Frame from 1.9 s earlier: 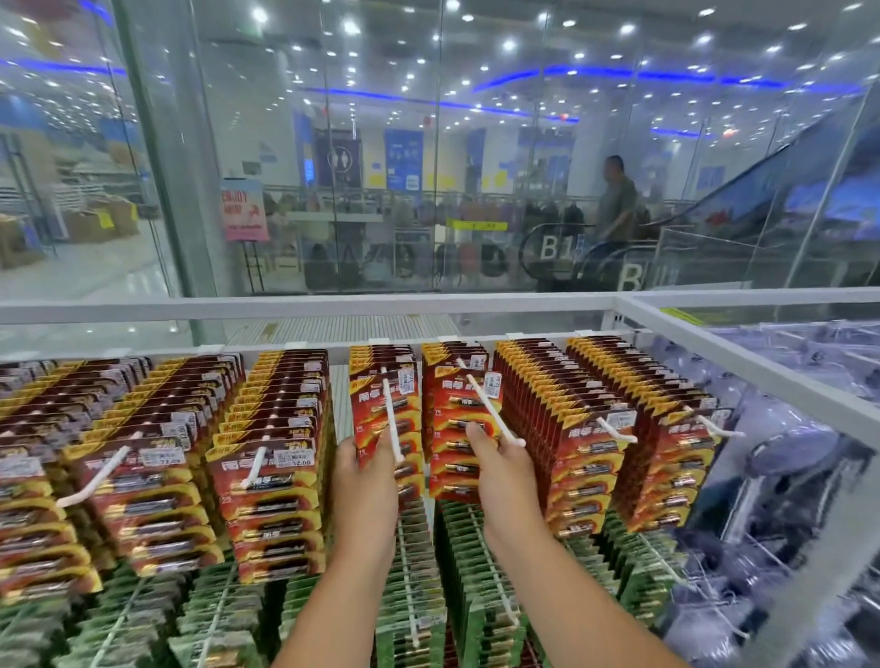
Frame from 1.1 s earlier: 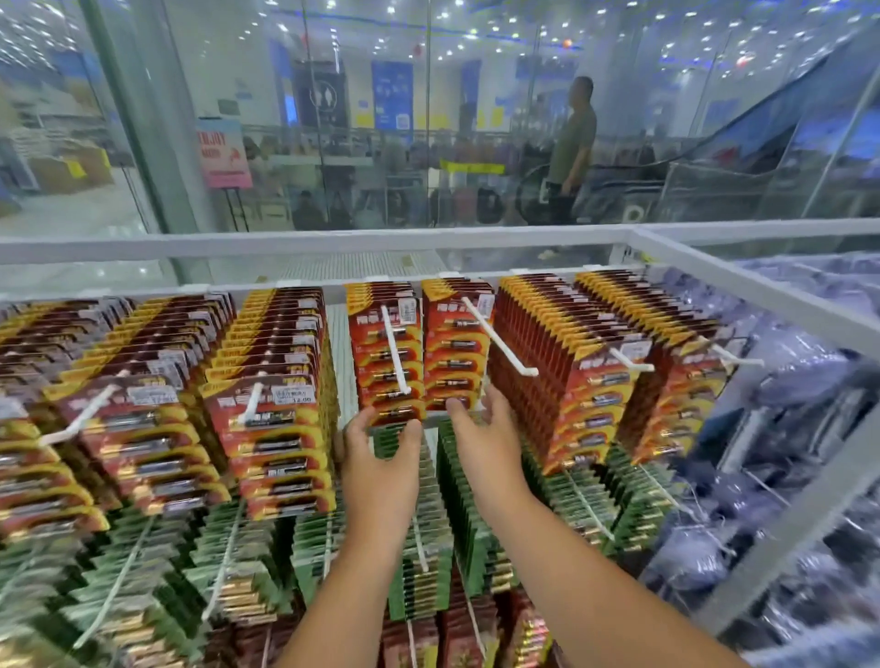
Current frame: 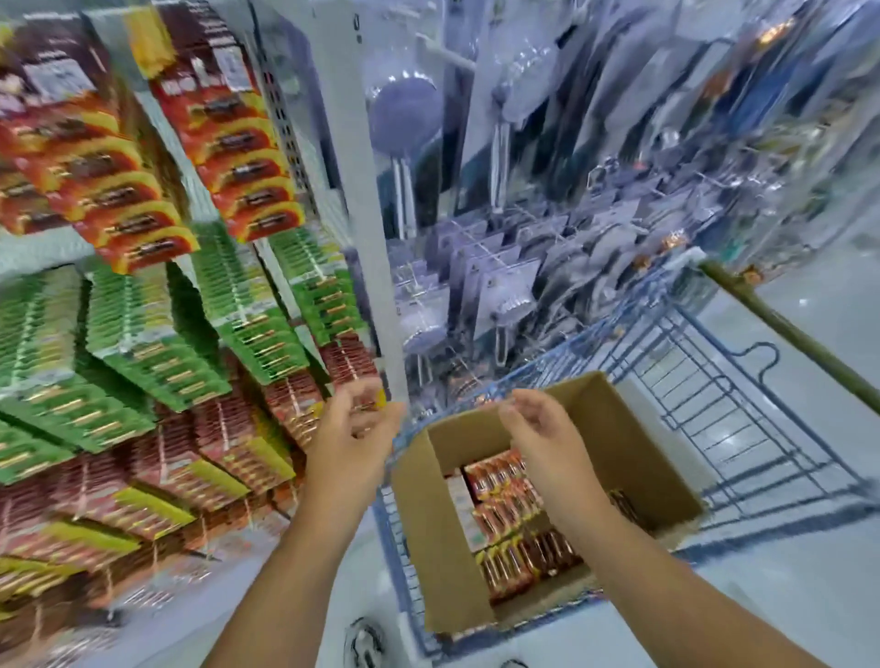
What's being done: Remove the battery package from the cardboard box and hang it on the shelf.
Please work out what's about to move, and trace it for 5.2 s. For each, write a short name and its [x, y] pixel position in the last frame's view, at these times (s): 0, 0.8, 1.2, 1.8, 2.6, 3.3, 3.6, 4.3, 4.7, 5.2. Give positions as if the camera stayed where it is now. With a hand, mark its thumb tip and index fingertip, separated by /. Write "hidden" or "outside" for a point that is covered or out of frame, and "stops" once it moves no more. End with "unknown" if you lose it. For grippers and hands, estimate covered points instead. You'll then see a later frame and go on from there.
red and yellow battery pack: [509, 512] [509, 512] [516, 516] [515, 526] [475, 510] [470, 449] [435, 408] [136, 467] outside outside
red and yellow battery pack: [495, 474] [495, 474] [495, 474] [499, 477] [502, 468] [577, 429] [558, 401] [293, 448] outside outside
left hand: [398, 397]/[385, 383] [527, 452]/[513, 446] [530, 486]/[508, 471] [520, 508]/[510, 493] [489, 472]/[483, 469] [482, 425]/[482, 422] [447, 394]/[453, 392] [66, 454]/[81, 442] outside outside
right hand: [505, 407]/[507, 394] [572, 449]/[580, 448] [553, 464]/[558, 466] [531, 465]/[534, 467] [511, 457]/[516, 460] [609, 379]/[610, 396] [554, 327]/[552, 351] [265, 309]/[252, 340] outside outside

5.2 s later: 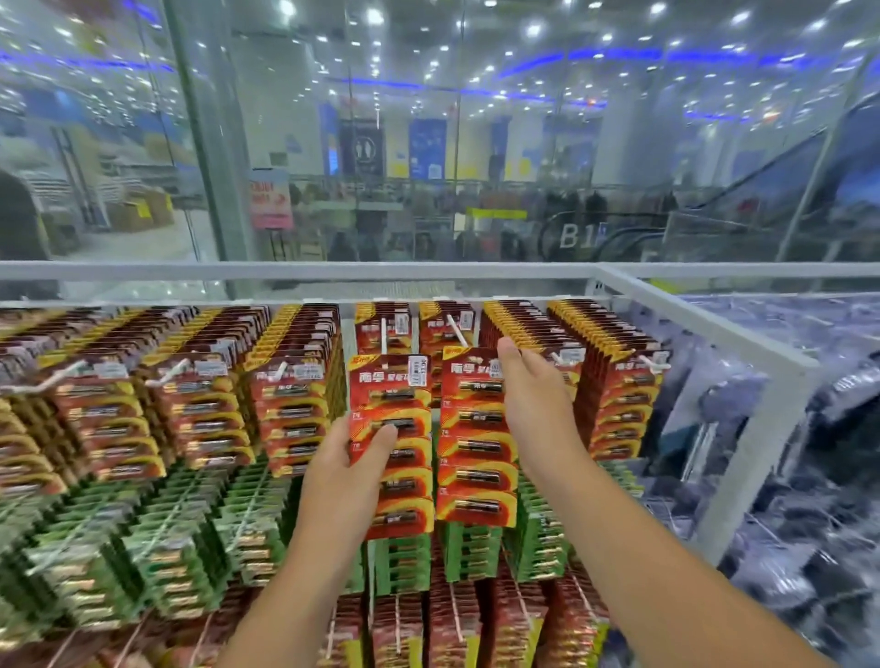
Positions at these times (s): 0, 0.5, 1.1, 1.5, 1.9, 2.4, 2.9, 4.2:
red and yellow battery pack: [392, 445] [386, 438] [382, 396] [384, 367] [383, 351] stops
red and yellow battery pack: [478, 437] [456, 402] [453, 393] [446, 365] [447, 348] stops
left hand: [387, 416]/[387, 405] [382, 414]/[384, 404] [383, 387]/[384, 384] [382, 356]/[371, 357] [400, 407]/[362, 395] [506, 546]/[493, 521] outside outside
right hand: [510, 337]/[493, 364] [485, 354]/[468, 368] [456, 377]/[455, 379] [449, 354]/[452, 356] [432, 388]/[467, 379] [564, 586]/[573, 566] outside outside

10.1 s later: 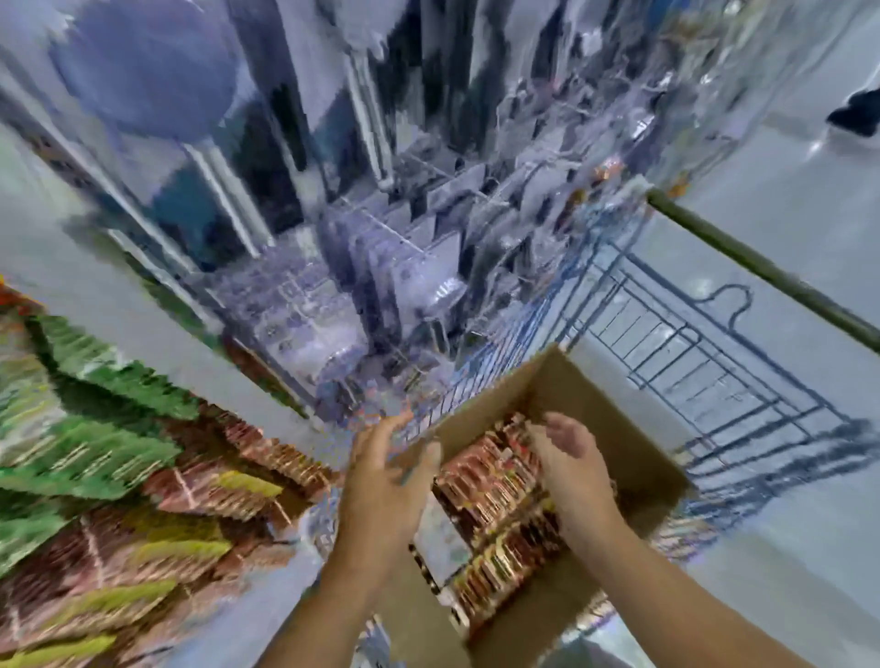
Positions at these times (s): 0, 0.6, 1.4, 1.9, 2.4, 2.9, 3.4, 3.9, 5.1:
red and yellow battery pack: [470, 466] [493, 448] [482, 467] [465, 478] [316, 478] hidden hidden hidden outside
red and yellow battery pack: [500, 493] [510, 482] [505, 498] [518, 480] [464, 458] outside hidden hidden outside
left hand: [434, 441]/[418, 413] [498, 461]/[481, 444] [481, 476]/[469, 470] [467, 480]/[463, 475] [311, 454]/[310, 442] unknown
right hand: [530, 429]/[538, 417] [502, 478]/[512, 486] [500, 485]/[503, 495] [513, 475]/[516, 461] [465, 432]/[456, 421] outside unknown

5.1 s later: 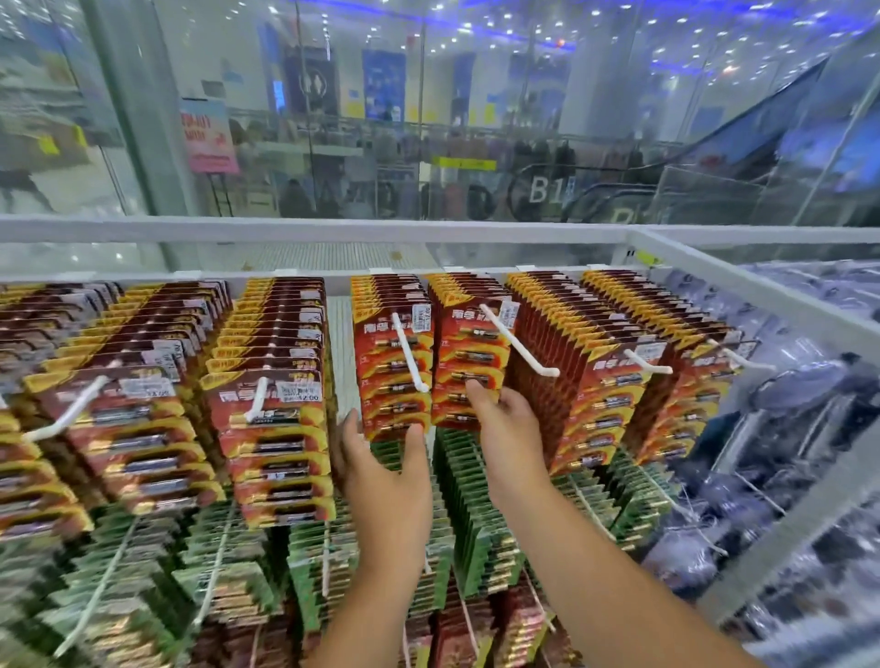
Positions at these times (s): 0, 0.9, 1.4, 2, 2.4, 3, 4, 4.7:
red and yellow battery pack: [470, 361] [466, 334] stops
left hand: [413, 421]/[354, 404] [667, 598]/[650, 561] outside outside outside outside outside outside
right hand: [470, 377]/[469, 380] [739, 652]/[744, 628] outside outside outside outside outside outside

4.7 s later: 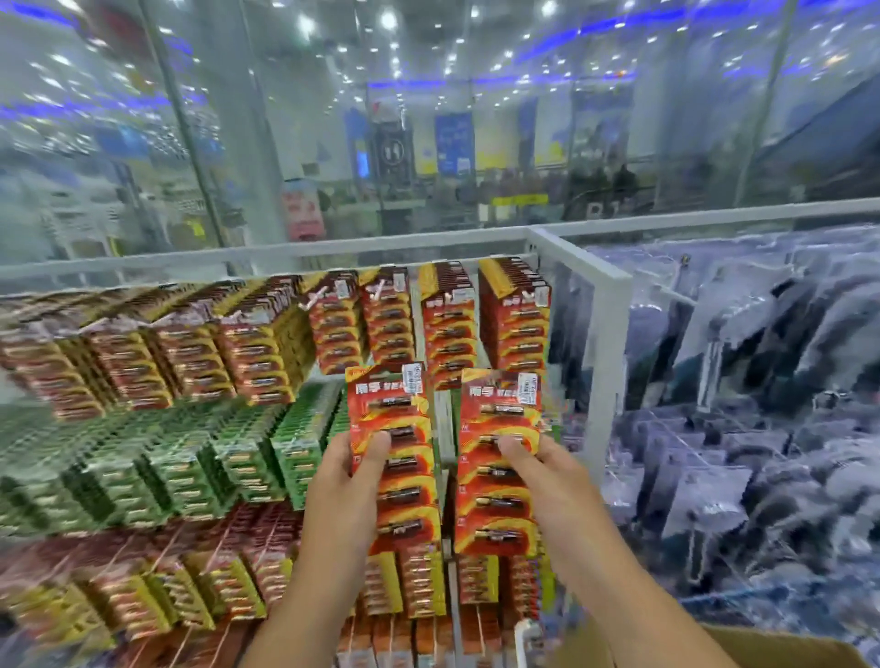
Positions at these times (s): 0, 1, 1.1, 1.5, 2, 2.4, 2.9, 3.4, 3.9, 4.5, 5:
red and yellow battery pack: [393, 456] [315, 371] [317, 369] [325, 360] [336, 332] [341, 333] [339, 338] [339, 338] hidden hidden hidden
red and yellow battery pack: [498, 461] [378, 362] [378, 357] [378, 348] [382, 325] [384, 324] [383, 318] [383, 318] hidden hidden hidden
left hand: [383, 427]/[390, 422] [294, 335]/[297, 340] [295, 332]/[303, 337] [304, 329]/[311, 334] [318, 322]/[312, 327] [324, 331]/[314, 335] [352, 367]/[342, 360] [475, 357]/[477, 352] [701, 526]/[699, 514] outside outside
right hand: [504, 429]/[491, 429] [380, 334]/[373, 340] [376, 327]/[378, 330] [380, 322]/[383, 329] [382, 313]/[388, 324] [381, 318]/[398, 329] [379, 374]/[391, 367] [525, 389]/[533, 380] [789, 577]/[796, 570] outside outside

